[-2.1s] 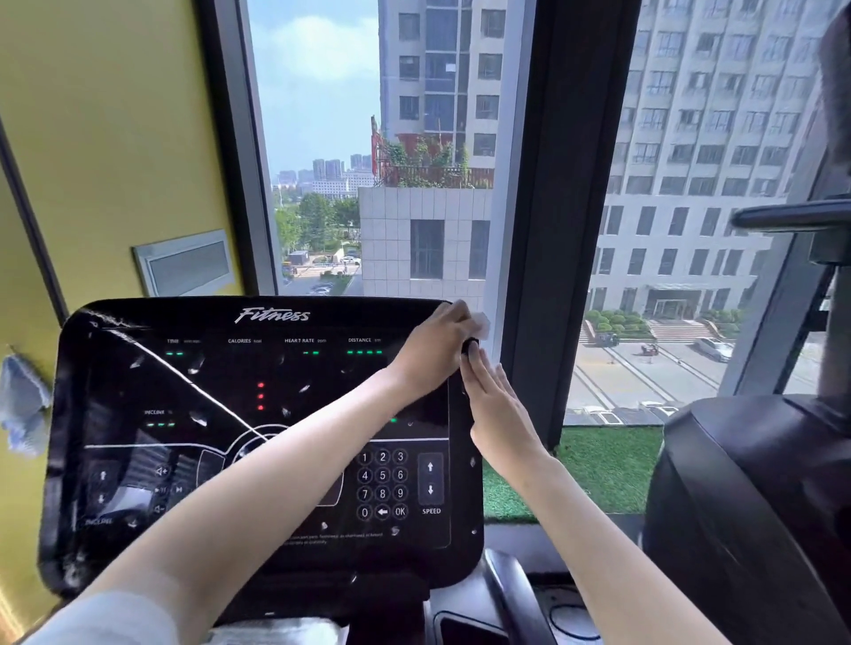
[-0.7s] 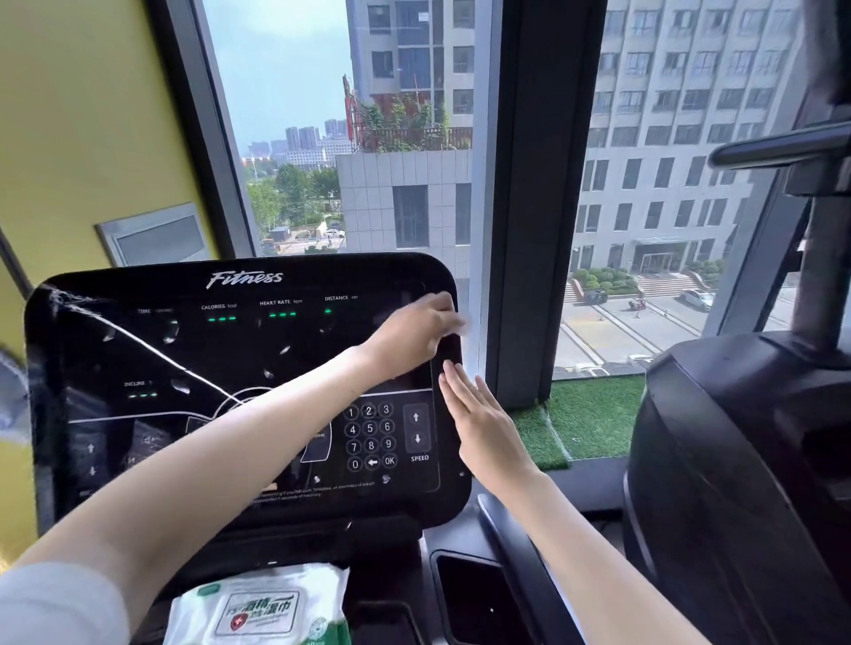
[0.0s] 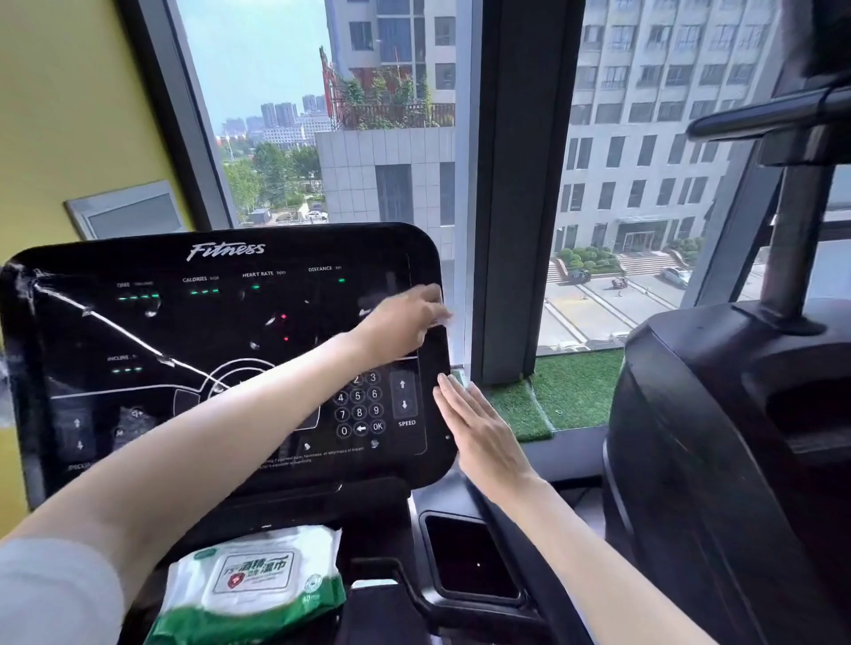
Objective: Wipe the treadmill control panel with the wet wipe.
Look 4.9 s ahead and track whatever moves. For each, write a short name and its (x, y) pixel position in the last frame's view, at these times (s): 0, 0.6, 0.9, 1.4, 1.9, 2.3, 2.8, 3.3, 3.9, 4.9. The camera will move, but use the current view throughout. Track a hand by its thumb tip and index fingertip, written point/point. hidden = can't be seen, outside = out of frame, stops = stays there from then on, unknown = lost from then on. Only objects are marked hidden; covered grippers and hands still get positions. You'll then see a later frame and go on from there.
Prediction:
white wet wipe: (445, 317) (459, 370) (451, 341) (459, 374) (448, 352) (454, 384) (453, 466) (453, 459) (455, 435) (436, 417)
left hand: (424, 317)/(447, 318) (428, 365)/(460, 362) (424, 348)/(444, 341) (432, 370)/(458, 369) (430, 361)/(444, 356) (420, 394)/(447, 387) (416, 466)/(444, 465) (421, 457)/(448, 458) (424, 434)/(449, 433) (437, 429)/(431, 403)
right hand: (480, 436)/(441, 388) (476, 465)/(443, 412) (476, 473)/(444, 415) (474, 467)/(444, 411) (480, 456)/(459, 460) (475, 458)/(466, 452) (480, 459)/(466, 396) (475, 477)/(473, 410) (481, 475)/(476, 405) (447, 426)/(454, 422)

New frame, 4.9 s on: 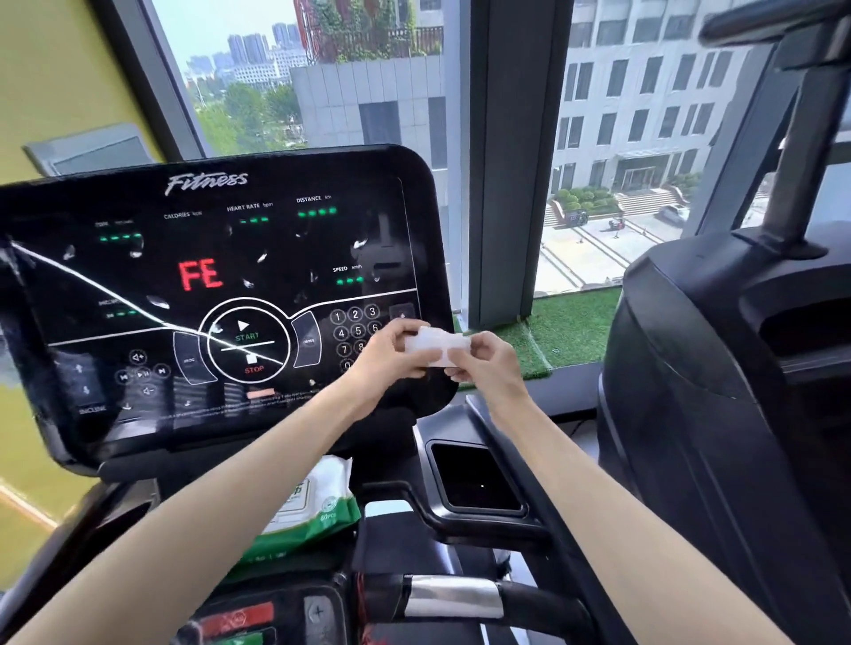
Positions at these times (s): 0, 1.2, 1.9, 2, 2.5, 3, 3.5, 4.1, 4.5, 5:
white wet wipe: (437, 346) (465, 334) (446, 270) (445, 241) (308, 120) (200, 231) (75, 264) (60, 238) (9, 236) (21, 234)
left hand: (439, 357)/(432, 333) (436, 331)/(457, 332) (416, 284)/(440, 280) (413, 258)/(435, 253) (310, 102)/(318, 134) (194, 225)/(196, 217) (67, 268)/(57, 260) (44, 299)/(41, 241) (3, 303)/(17, 245) (19, 268)/(20, 232)
right hand: (448, 354)/(456, 351) (484, 365)/(473, 344) (477, 334)/(457, 304) (471, 333)/(450, 299) (438, 294)/(415, 263) (198, 217)/(201, 218) (89, 256)/(84, 251) (199, 301)/(158, 252) (200, 304)/(159, 254) (171, 289)/(159, 252)

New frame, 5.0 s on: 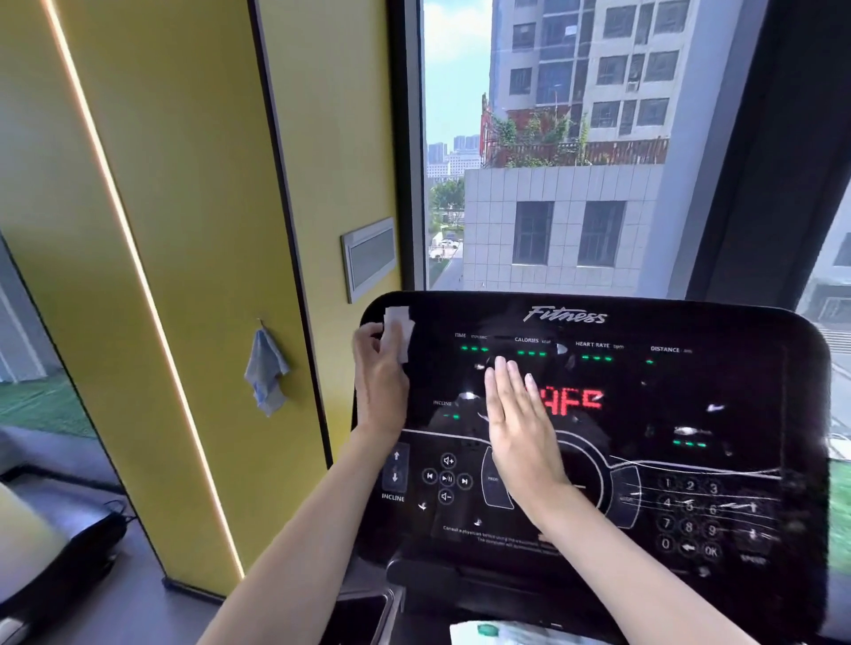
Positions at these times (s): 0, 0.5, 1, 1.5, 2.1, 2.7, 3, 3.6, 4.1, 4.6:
white wet wipe: (398, 331) (440, 346) (451, 346) (443, 342) (482, 350) (497, 356) (508, 358) (458, 331) (540, 341) (448, 321)
left hand: (387, 359)/(398, 329) (405, 375)/(430, 345) (444, 370)/(447, 350) (429, 377)/(438, 348) (453, 392)/(474, 357) (462, 392)/(490, 360) (474, 399)/(502, 365) (462, 370)/(466, 337) (503, 377)/(532, 345) (452, 364)/(454, 326)
right hand: (514, 412)/(501, 370) (550, 430)/(523, 363) (553, 437)/(536, 370) (557, 435)/(535, 368) (552, 435)/(535, 369) (557, 432)/(537, 371) (609, 447)/(586, 368) (627, 449)/(606, 375) stops

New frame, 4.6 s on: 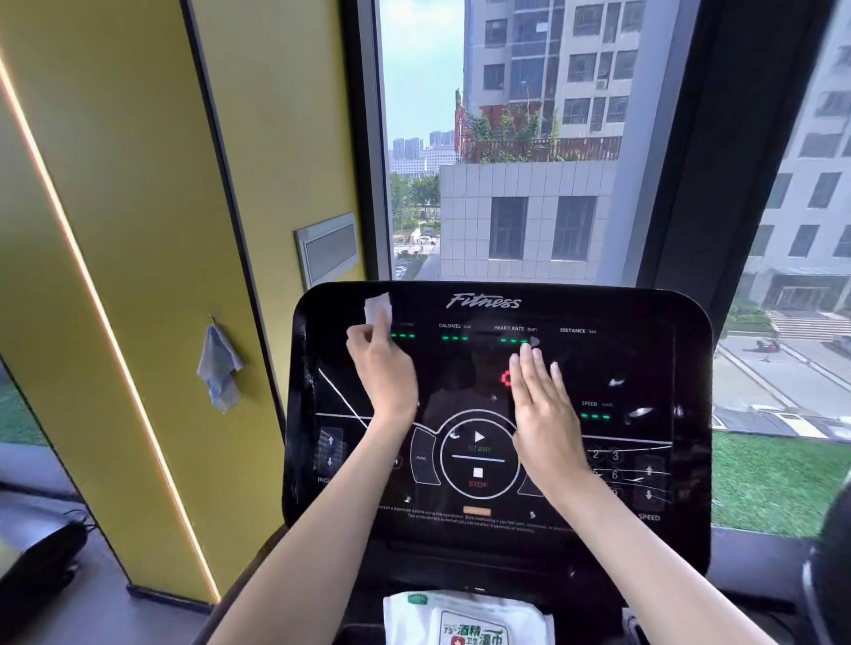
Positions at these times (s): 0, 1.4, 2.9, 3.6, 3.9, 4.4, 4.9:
white wet wipe: (378, 310) (533, 329) (652, 342) (674, 398) (668, 329) (681, 336) (678, 404)
left hand: (382, 351)/(383, 314) (507, 366)/(526, 334) (604, 356)/(639, 350) (616, 392)/(657, 398) (601, 357)/(651, 320) (616, 349)/(659, 328) (628, 414)/(658, 397)
right hand: (538, 424)/(520, 358) (617, 434)/(590, 364) (626, 476)/(624, 403) (641, 536)/(655, 452) (643, 526)/(652, 451) (643, 519)/(654, 447) (638, 526)/(652, 457)

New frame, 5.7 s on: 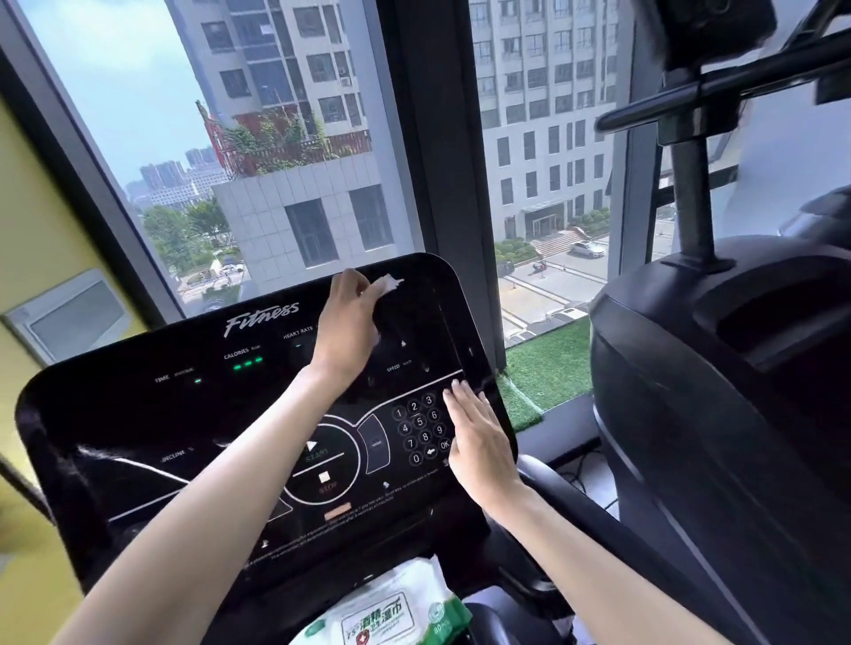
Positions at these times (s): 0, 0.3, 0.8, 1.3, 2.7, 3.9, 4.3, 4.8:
white wet wipe: (384, 286) (425, 340) (404, 319) (410, 358) (265, 385) (145, 441) (82, 455) (155, 465)
left hand: (354, 319)/(382, 284) (383, 366)/(418, 347) (371, 361)/(398, 336) (368, 394)/(401, 361) (285, 429)/(278, 393) (169, 479)/(159, 441) (98, 486)/(89, 452) (143, 512)/(152, 468)
right hand: (463, 451)/(450, 396) (455, 438)/(444, 387) (457, 433)/(444, 420) (457, 440)/(446, 421) (434, 440)/(402, 409) (338, 479)/(294, 426) (312, 486)/(259, 440) (301, 499)/(258, 454)

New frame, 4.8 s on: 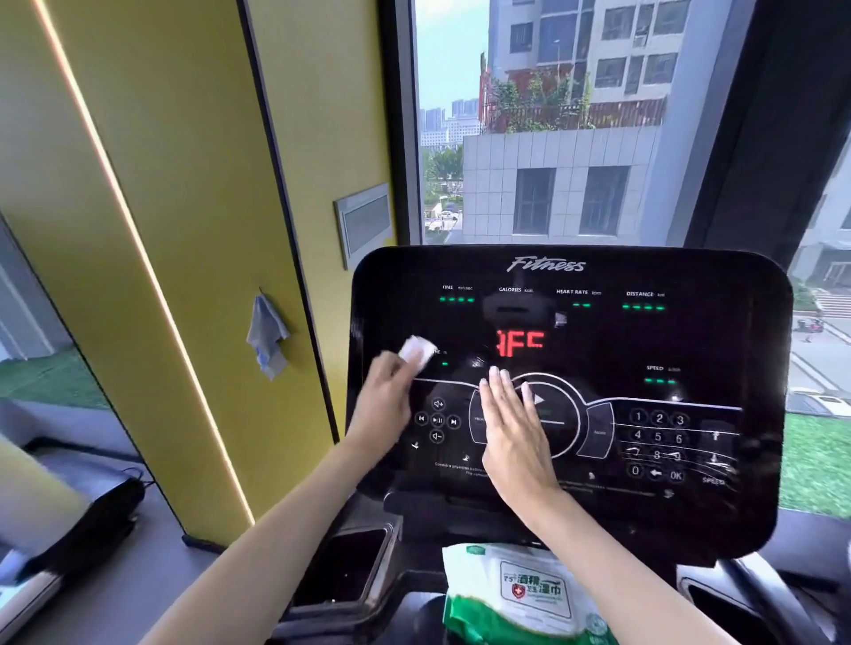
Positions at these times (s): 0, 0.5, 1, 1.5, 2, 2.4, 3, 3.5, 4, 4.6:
white wet wipe: (418, 352) (465, 362) (462, 339) (583, 306) (742, 294) (750, 339) (699, 450) (580, 449) (475, 456) (374, 373)
left hand: (398, 382)/(416, 353) (432, 387)/(457, 360) (466, 372)/(468, 345) (571, 356)/(583, 317) (691, 331)/(733, 283) (685, 365)/(727, 336) (672, 449)/(710, 450) (576, 449)/(583, 429) (474, 461)/(472, 451) (371, 378)/(370, 372)
right hand: (511, 441)/(491, 383) (519, 436)/(496, 382) (583, 457)/(567, 394) (685, 470)/(676, 399) (719, 484)/(726, 409) (714, 497)/(722, 426) (728, 492)/(731, 461) (585, 459)/(580, 450) (495, 449)/(492, 455) (469, 480)/(456, 456)

